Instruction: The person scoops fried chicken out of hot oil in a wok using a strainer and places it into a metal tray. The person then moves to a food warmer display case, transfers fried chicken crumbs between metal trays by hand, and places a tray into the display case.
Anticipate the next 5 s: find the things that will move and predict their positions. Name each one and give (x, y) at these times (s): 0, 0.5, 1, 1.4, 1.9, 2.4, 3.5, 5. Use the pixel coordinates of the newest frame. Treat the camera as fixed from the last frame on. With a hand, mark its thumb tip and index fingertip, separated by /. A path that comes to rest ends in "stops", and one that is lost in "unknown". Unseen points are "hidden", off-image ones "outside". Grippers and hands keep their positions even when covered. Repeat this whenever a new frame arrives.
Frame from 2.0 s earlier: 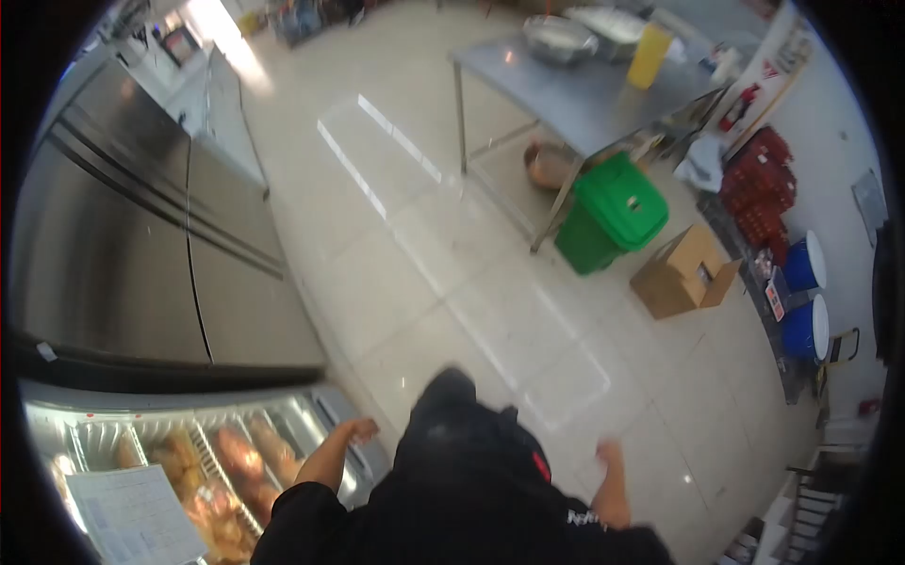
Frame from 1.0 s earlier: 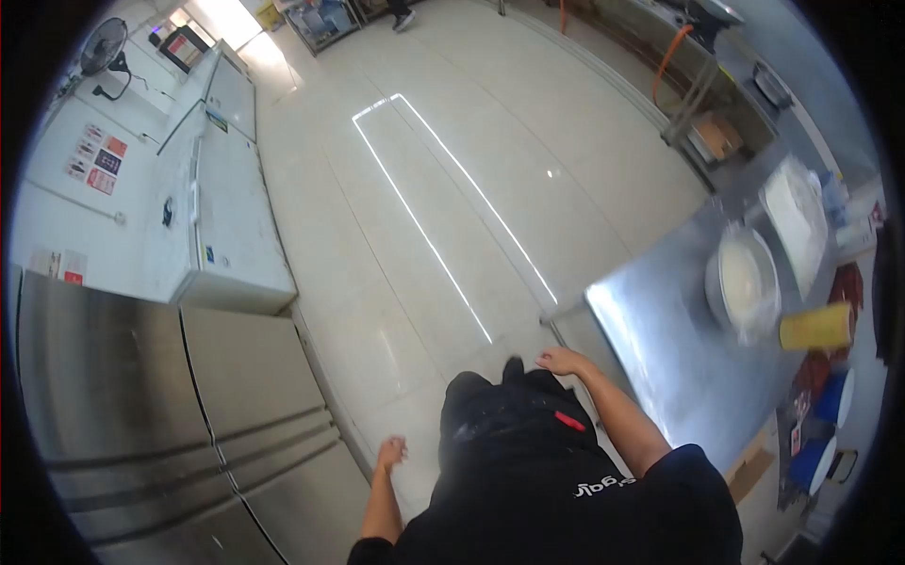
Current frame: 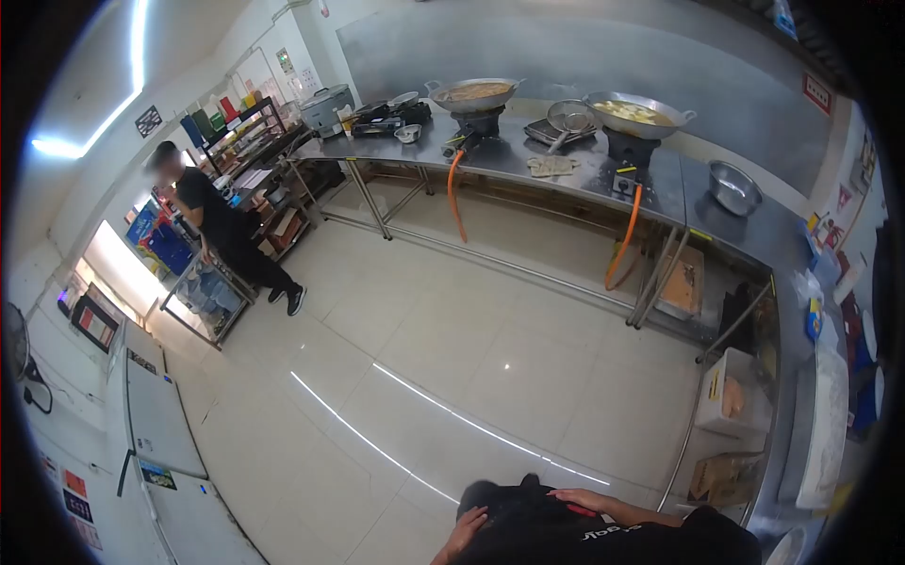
large wire skimmer with thick steel handle: (568, 121) (568, 121) (568, 121) (565, 118) (557, 114) (565, 112) (532, 85) (466, 93)
small fine-mesh strainer: (575, 121) (575, 121) (575, 121) (575, 121) (575, 121) (546, 118) (562, 125) (562, 125)
left hand: (485, 524)/(490, 509) (459, 303)/(455, 304) (464, 184)/(462, 187) (453, 162)/(453, 165) (528, 124)/(534, 131) (522, 120)/(522, 123) (455, 172)/(456, 175) (429, 198)/(429, 203)
right hand: (557, 493)/(548, 497) (522, 326)/(525, 321) (542, 160)/(540, 167) (543, 131)/(543, 134) (537, 134)/(540, 134) (556, 146)/(561, 143) (498, 92)/(503, 91) (445, 86)/(446, 89)

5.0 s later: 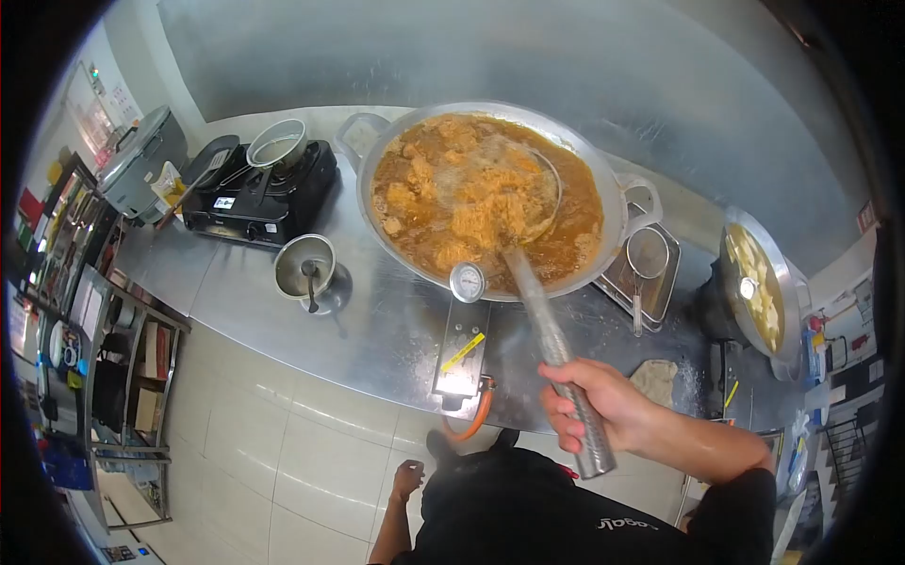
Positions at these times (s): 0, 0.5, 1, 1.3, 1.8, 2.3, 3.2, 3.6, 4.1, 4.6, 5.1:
large wire skimmer with thick steel handle: (502, 212) (481, 191) (524, 193) (537, 203) (578, 182) (632, 180) (692, 225) (667, 256) (667, 261) (669, 293) (669, 302)
small fine-mesh strainer: (646, 256) (646, 256) (646, 256) (646, 256) (646, 256) (646, 256) (646, 256) (646, 256) (646, 256) (646, 256) (647, 343)
steel drip tray with wire rack: (638, 275) (638, 275) (638, 275) (638, 275) (638, 275) (638, 275) (638, 275) (638, 275) (629, 281) (629, 326) (629, 326)
left hand: (423, 465)/(422, 465) (418, 472)/(416, 472) (511, 412)/(519, 404) (631, 335)/(642, 340) (655, 343)/(649, 344) (702, 341)/(695, 337) (723, 323)/(718, 330) (683, 344)/(667, 359) (618, 301)/(617, 300) (634, 354)/(634, 363) (674, 367)/(679, 372)
right hand: (551, 370)/(555, 381) (573, 329)/(575, 342) (613, 341)/(605, 336) (637, 386)/(627, 378) (651, 382)/(646, 367) (705, 383)/(699, 372) (716, 336)/(713, 334) (682, 367)/(679, 362) (682, 377)/(679, 371) (691, 425)/(687, 417) (700, 433)/(694, 424)

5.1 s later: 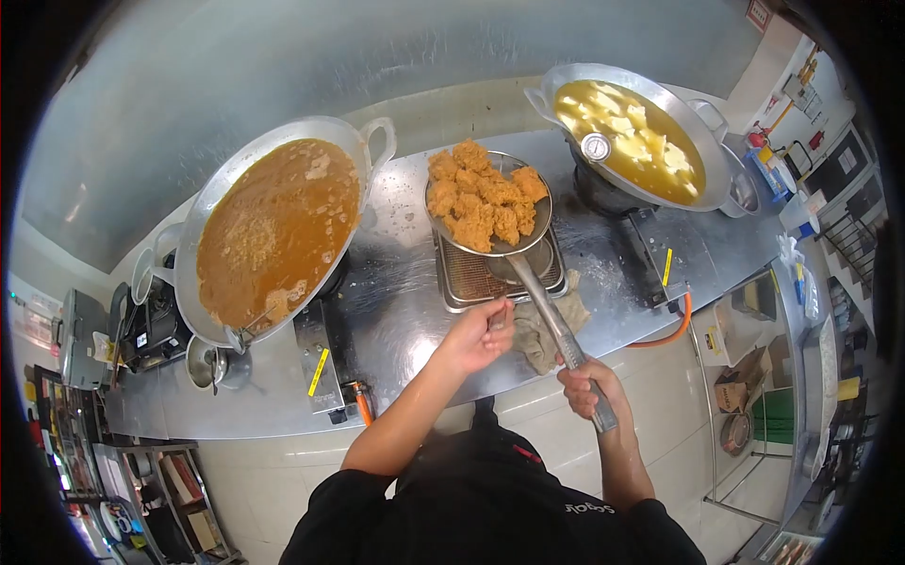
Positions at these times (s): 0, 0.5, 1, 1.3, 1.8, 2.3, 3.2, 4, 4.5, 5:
small fine-mesh strainer: (502, 271) (488, 296) (508, 161) (501, 162) (312, 122) (330, 194) (250, 257) (452, 94) (518, 163) (538, 158)
left hand: (503, 301)/(509, 305) (420, 393)/(427, 408) (486, 316)/(503, 327) (479, 303)/(508, 308) (358, 457)/(364, 460) (382, 510)/(391, 513) (364, 491)/(369, 492) (364, 469)/(368, 473) (367, 468)/(371, 472) (375, 471)/(378, 473)
right hand: (576, 370)/(565, 361) (583, 360)/(575, 357) (493, 325)/(478, 322) (483, 267)/(474, 277) (329, 138)/(340, 135) (308, 197)/(317, 195) (259, 258)/(274, 261) (528, 109)/(551, 122) (584, 173)/(589, 181) (578, 181)/(582, 181)

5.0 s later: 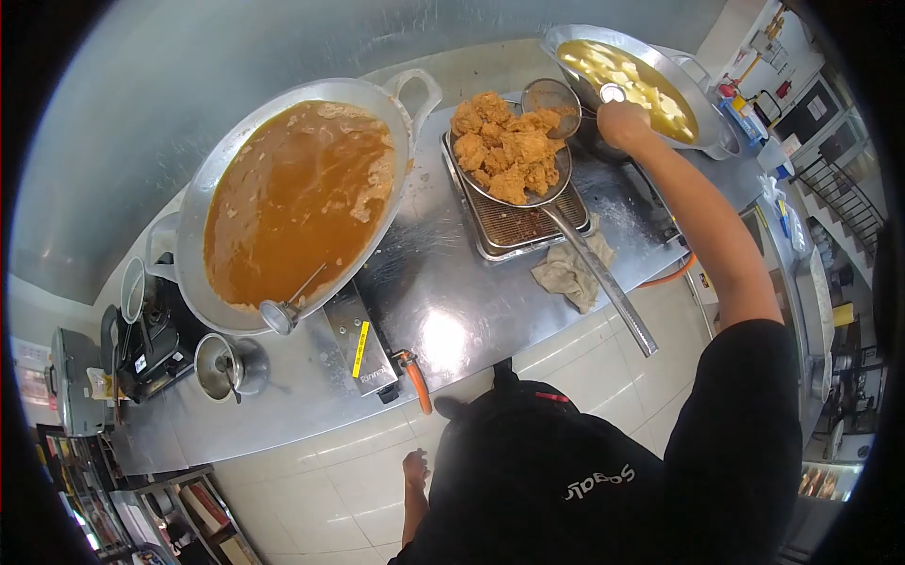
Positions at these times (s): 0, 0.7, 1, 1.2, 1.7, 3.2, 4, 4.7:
small fine-mesh strainer: (550, 110) (531, 85) (529, 87) outside (332, 106) (339, 133) (513, 194) (362, 39)
left hand: (424, 449)/(426, 451) (414, 442)/(420, 447) (415, 443)/(420, 446) (409, 440)/(416, 444) (400, 428)/(409, 430) (418, 466)/(423, 471) (473, 457)/(475, 460) (426, 457)/(430, 459)
right hand: (612, 123)/(612, 123) (621, 141)/(625, 140) (637, 132)/(640, 130) (619, 72)/(616, 68) (352, 114)/(356, 110) (465, 189)/(495, 203) (635, 238)/(636, 236) (496, 70)/(510, 73)

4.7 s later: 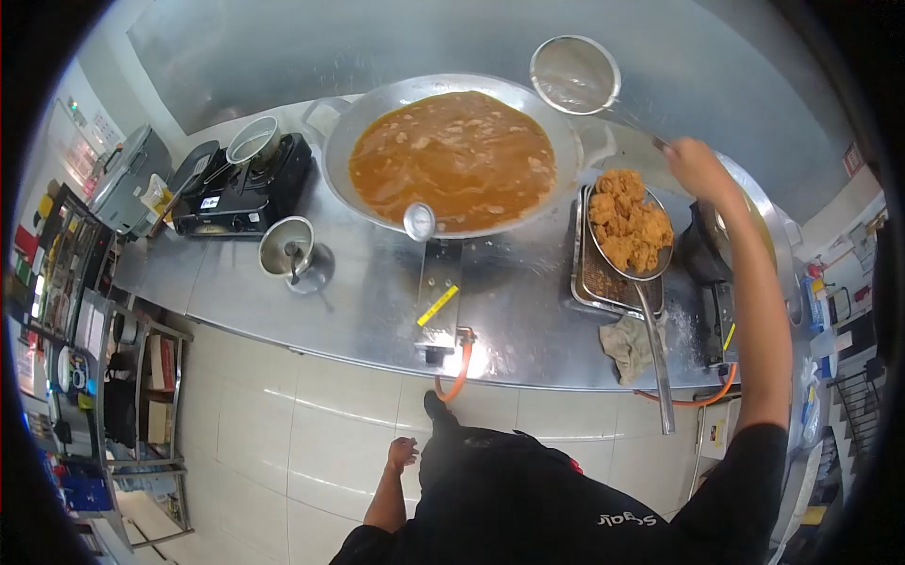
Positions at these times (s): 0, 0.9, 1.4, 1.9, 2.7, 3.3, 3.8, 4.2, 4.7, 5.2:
small fine-mesh strainer: (575, 76) (416, 156) (406, 179) (587, 148) (615, 273) (591, 275) stops
left hand: (414, 439)/(416, 443) (374, 427)/(377, 430) (387, 428)/(389, 432) (427, 463)/(429, 465) (434, 436)/(427, 434) (439, 360)/(436, 364) (448, 359)/(445, 363) (449, 475)/(442, 466) (447, 541)/(444, 536) outside
right hand: (670, 153)/(675, 160) (449, 172)/(471, 176) (507, 198)/(527, 207) (700, 246)/(705, 256) (650, 377)/(649, 347) (550, 359)/(561, 338) (572, 507)/(573, 503) (562, 541)/(562, 541) (521, 502)/(515, 501) (395, 500)/(398, 498)

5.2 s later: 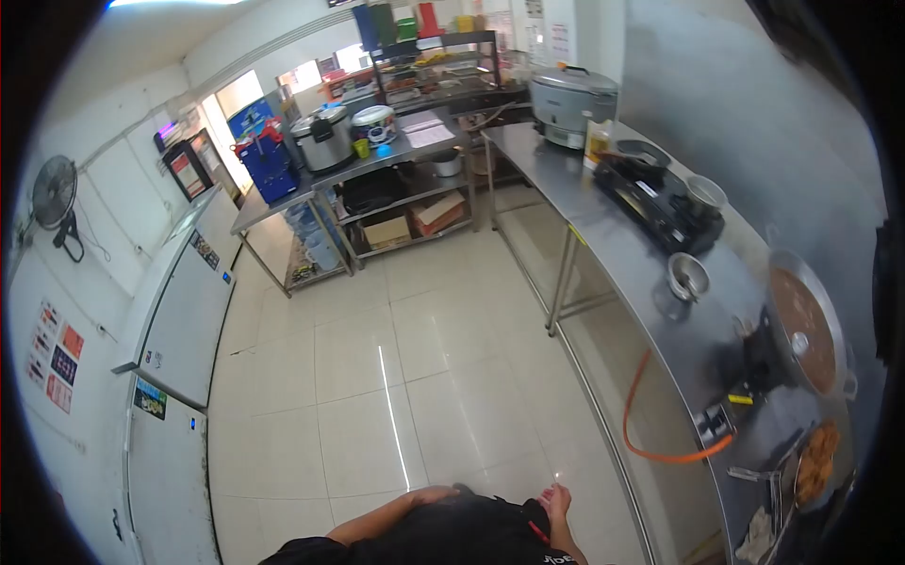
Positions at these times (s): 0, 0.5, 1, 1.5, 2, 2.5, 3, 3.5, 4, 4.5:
sliding glass door panel: (467, 76) (467, 76) (467, 76) (467, 76) (467, 76) (467, 76) (468, 77) (458, 89) (415, 84) (415, 84)
left hand: (458, 493)/(463, 497) (408, 395)/(415, 404) (381, 289)/(384, 302) (367, 228)/(369, 240) (422, 184)/(423, 194) (424, 164)/(426, 172) (434, 153)/(433, 161) stops
right hand: (555, 483)/(553, 485) (474, 383)/(471, 381) (441, 223)/(441, 226) (474, 250)/(476, 259) (456, 124)/(456, 128) (474, 89)/(474, 90) (488, 74)/(493, 69) (482, 77)/(490, 69) (476, 82)/(486, 72) (472, 80)/(483, 72)

